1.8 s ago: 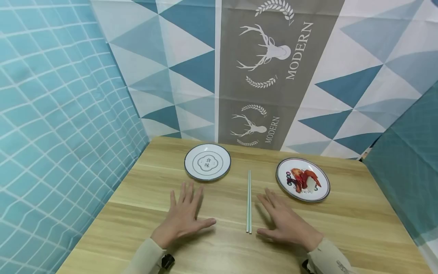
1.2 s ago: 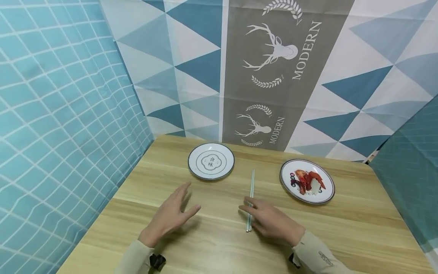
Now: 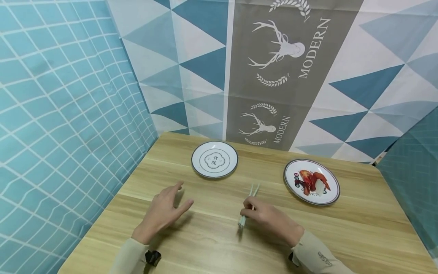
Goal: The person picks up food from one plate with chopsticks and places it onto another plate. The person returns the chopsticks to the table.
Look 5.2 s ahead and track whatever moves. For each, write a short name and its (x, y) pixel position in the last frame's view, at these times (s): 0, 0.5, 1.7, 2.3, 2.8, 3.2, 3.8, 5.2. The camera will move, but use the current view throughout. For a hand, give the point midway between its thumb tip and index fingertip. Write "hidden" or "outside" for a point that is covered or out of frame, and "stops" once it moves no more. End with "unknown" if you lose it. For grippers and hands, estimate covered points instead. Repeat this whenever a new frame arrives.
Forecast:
pair of pale green chopsticks: (248, 205) (264, 191) (272, 200) (273, 202) (274, 202) (274, 203) (277, 203) (334, 202)
left hand: (182, 192) (185, 199) (191, 196) (194, 184) (198, 179) stops
right hand: (239, 216) (259, 191) (268, 193) (268, 201) (272, 203) (271, 203) (272, 204) (329, 204)

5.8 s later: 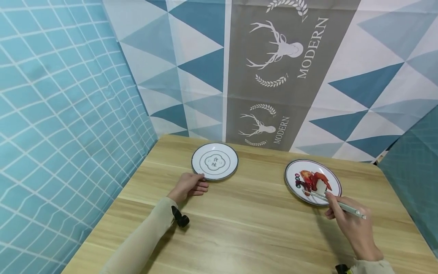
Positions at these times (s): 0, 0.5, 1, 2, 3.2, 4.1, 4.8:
pair of pale green chopsticks: (331, 202) (331, 201) (330, 198) (324, 197) (322, 190) (306, 181) (291, 174)
dark red octopus tentacle: (303, 186) (303, 186) (300, 181) (295, 182) (294, 175) (277, 166) (263, 162)
right hand: (327, 201) (329, 202) (329, 200) (320, 199) (318, 191) (299, 180) (285, 176)

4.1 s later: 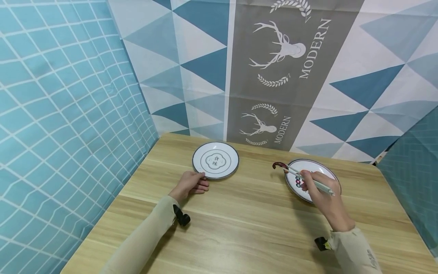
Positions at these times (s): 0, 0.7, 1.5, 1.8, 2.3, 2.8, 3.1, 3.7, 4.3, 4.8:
pair of pale green chopsticks: (307, 180) (293, 173) (282, 172) (278, 171) (272, 169) (267, 168) (266, 167) (259, 168) (254, 168) (250, 168)
dark red octopus tentacle: (279, 164) (265, 160) (255, 159) (252, 158) (248, 158) (244, 158) (243, 157) (237, 157) (233, 158) (230, 159)
right hand: (300, 179) (286, 175) (273, 171) (269, 171) (263, 168) (259, 167) (257, 167) (251, 167) (246, 167) (241, 168)

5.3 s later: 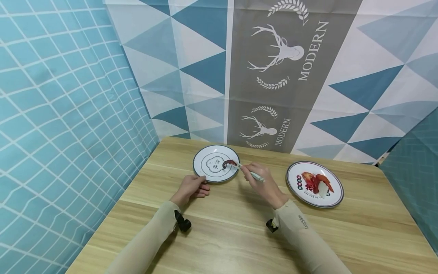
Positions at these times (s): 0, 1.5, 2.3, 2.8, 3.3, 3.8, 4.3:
pair of pale green chopsticks: (247, 171) (236, 178) (243, 179) (253, 182) (271, 187) (299, 185) (317, 185)
dark red octopus tentacle: (229, 162) (218, 171) stops
right hand: (238, 171) (226, 179) (236, 179) (248, 184) (262, 187) (292, 181) (310, 188)

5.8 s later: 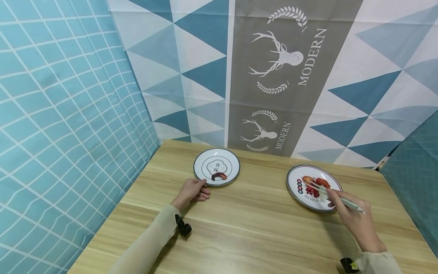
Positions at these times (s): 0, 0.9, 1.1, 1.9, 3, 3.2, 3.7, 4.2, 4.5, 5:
pair of pale green chopsticks: (331, 195) (326, 191) (325, 191) (326, 191) (330, 190) (330, 188) (330, 187) (322, 183) (314, 181) (301, 180)
orange shrimp: (307, 180) (306, 177) (305, 177) (304, 174) (305, 170) (305, 170) (302, 167) (294, 162) (286, 161) (274, 161)
right hand: (328, 193) (322, 188) (322, 189) (323, 189) (326, 185) (326, 184) (323, 182) (314, 178) (307, 176) (294, 176)

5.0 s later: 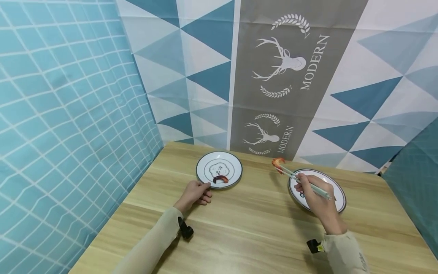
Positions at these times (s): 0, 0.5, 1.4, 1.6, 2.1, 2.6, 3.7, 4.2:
pair of pale green chopsticks: (303, 182) (296, 178) (287, 173) (284, 173) (278, 173) (273, 173) (261, 178) (255, 179)
orange shrimp: (277, 163) (272, 160) (263, 157) (261, 157) (255, 157) (251, 158) (241, 164) (236, 167)
right hand: (296, 178) (290, 179) (280, 170) (277, 170) (270, 172) (265, 170) (253, 179) (248, 181)

